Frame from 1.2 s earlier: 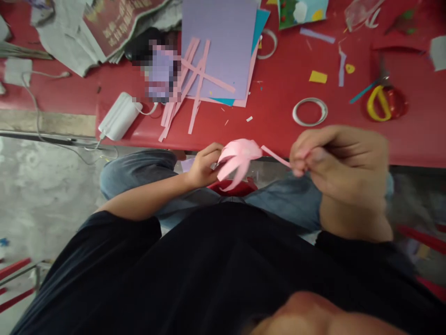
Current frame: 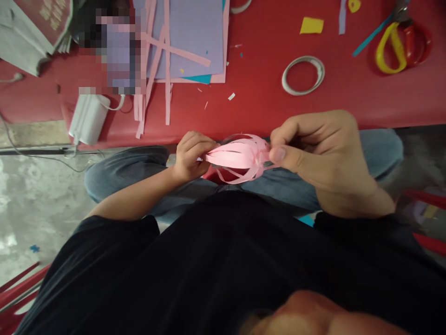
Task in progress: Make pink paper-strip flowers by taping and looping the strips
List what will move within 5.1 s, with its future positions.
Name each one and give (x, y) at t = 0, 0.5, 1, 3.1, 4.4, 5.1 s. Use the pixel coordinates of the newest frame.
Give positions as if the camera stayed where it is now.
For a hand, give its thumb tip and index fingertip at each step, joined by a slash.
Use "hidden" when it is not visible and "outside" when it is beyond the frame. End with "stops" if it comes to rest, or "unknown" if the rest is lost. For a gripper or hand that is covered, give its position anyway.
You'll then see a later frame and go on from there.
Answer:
pink paper-strip flower: (240, 156) (242, 156) (241, 157) (241, 155) (223, 153) (221, 156)
left hand: (218, 158)/(219, 149) (218, 154)/(219, 148) (218, 155)/(218, 147) (221, 158)/(219, 151) (224, 162)/(222, 159) (229, 162)/(219, 158)
right hand: (259, 163)/(273, 162) (258, 164)/(275, 164) (259, 162)/(276, 156) (252, 151)/(261, 151) (231, 164)/(229, 157) (232, 160)/(226, 155)

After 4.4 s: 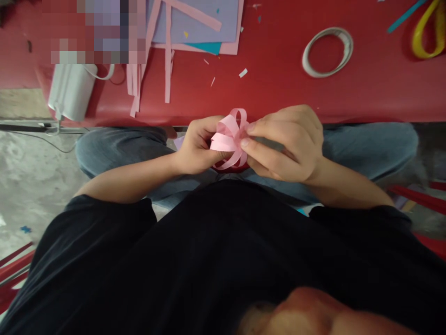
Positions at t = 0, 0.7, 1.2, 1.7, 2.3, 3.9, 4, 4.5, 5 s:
pink paper-strip flower: (232, 138) (230, 141) (232, 135) (227, 128) (221, 102) (232, 57) (229, 56) (237, 51) (237, 51)
left hand: (237, 147)/(231, 145) (241, 148)/(228, 143) (236, 139)/(223, 140) (233, 137)/(219, 136) (234, 95)/(216, 115) (226, 129)/(227, 116) (223, 128)/(222, 111) (203, 112)/(200, 91) (200, 85)/(203, 78)
right hand: (239, 151)/(237, 143) (244, 146)/(238, 140) (243, 145)/(249, 139) (236, 149)/(251, 146) (226, 145)/(219, 142) (240, 90)/(247, 108) (242, 88)/(248, 104) (258, 79)/(257, 91) (309, 69)/(316, 66)

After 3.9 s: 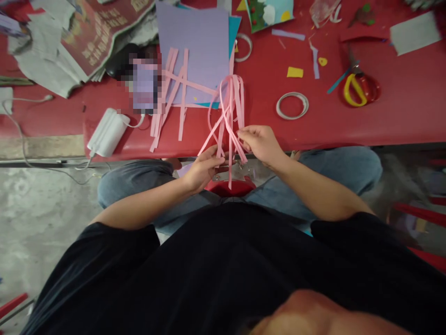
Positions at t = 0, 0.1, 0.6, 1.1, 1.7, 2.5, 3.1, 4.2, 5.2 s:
white tape roll: (292, 105) (292, 105) (292, 105) (290, 104) (246, 139) (250, 141) (250, 139) (243, 152) (249, 160)
left hand: (228, 158)/(227, 149) (225, 157)/(223, 145) (209, 146)/(207, 133) (207, 129)/(209, 126) (244, 153)/(240, 121) (242, 141)/(236, 129) (236, 150)/(233, 133) (243, 158)/(237, 144) (233, 159)/(240, 156)
right hand: (235, 131)/(242, 142) (237, 130)/(242, 140) (247, 125)/(248, 132) (283, 115)/(287, 113) (248, 157)/(238, 133) (256, 168)/(251, 114) (254, 143)/(263, 121) (241, 165)/(241, 161) (242, 169)/(243, 167)

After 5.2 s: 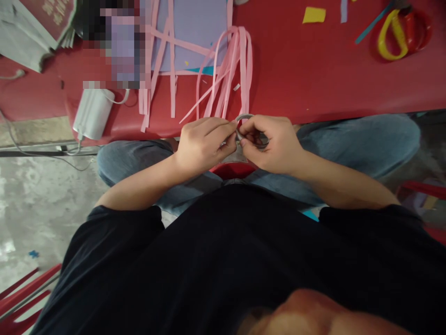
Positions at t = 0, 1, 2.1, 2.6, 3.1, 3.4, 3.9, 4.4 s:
white tape roll: (251, 132) (250, 133) (248, 118) (255, 126) (260, 128) (258, 120) (258, 122) (269, 112)
left hand: (232, 134)/(240, 130) (232, 134)/(235, 133) (235, 127)/(242, 109) (242, 138)/(240, 135) (241, 138)/(238, 127) (239, 136)/(248, 124) (242, 136)/(239, 132) (226, 107)/(220, 119)
right hand: (242, 146)/(244, 142) (242, 141)/(242, 142) (234, 144)/(241, 134) (242, 143)/(239, 119) (248, 132)/(250, 131) (243, 132)/(245, 128) (240, 137)/(243, 141) (244, 141)/(251, 150)

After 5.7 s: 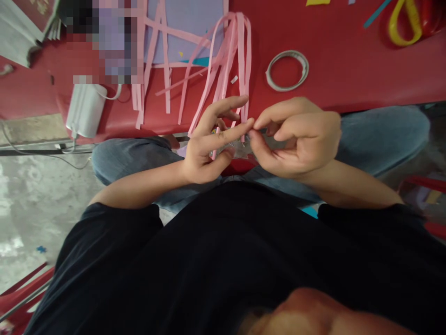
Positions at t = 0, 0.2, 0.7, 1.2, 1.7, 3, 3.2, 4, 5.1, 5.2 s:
pink paper-strip flower: (230, 65) (230, 65) (230, 65) (230, 65) (230, 65) (230, 65) (230, 65) (230, 70) (256, 122) (257, 123)
small piece of tape: (252, 124) (252, 124) (255, 123) (254, 121) (246, 138) hidden hidden (268, 88) (303, 113) (307, 116)
left hand: (239, 152)/(250, 125) (240, 155)/(248, 126) (239, 166)/(253, 125) (238, 163)/(252, 122) (235, 153)/(240, 102) (246, 164)/(255, 110) (248, 158)/(248, 109) (230, 90)/(226, 82) (234, 143)/(230, 133) (233, 143)/(228, 134)
right hand: (245, 138)/(265, 144) (247, 140)/(271, 147) (248, 134)/(263, 144) (252, 137)/(283, 147) (250, 143)/(268, 155) (254, 118)/(251, 126) (258, 114)/(255, 122) (272, 88)/(274, 97) unknown

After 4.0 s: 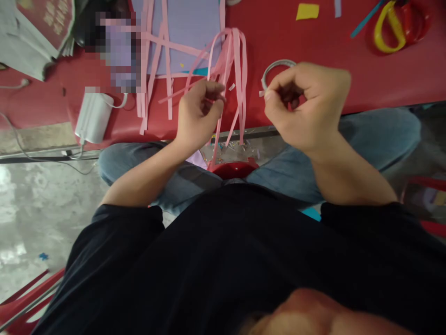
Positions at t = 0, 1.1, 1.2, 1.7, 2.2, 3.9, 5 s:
pink paper-strip flower: (227, 79) (252, 125) (253, 126) (257, 131) (254, 131) (241, 135) (210, 107)
small piece of tape: (262, 94) (294, 116) (297, 118) hidden hidden hidden hidden
left hand: (228, 97)/(223, 90) (232, 145)/(228, 137) (232, 145)/(226, 137) (228, 146)/(222, 140) (228, 146)/(222, 142) (214, 144)/(216, 136) (218, 138)/(214, 132)

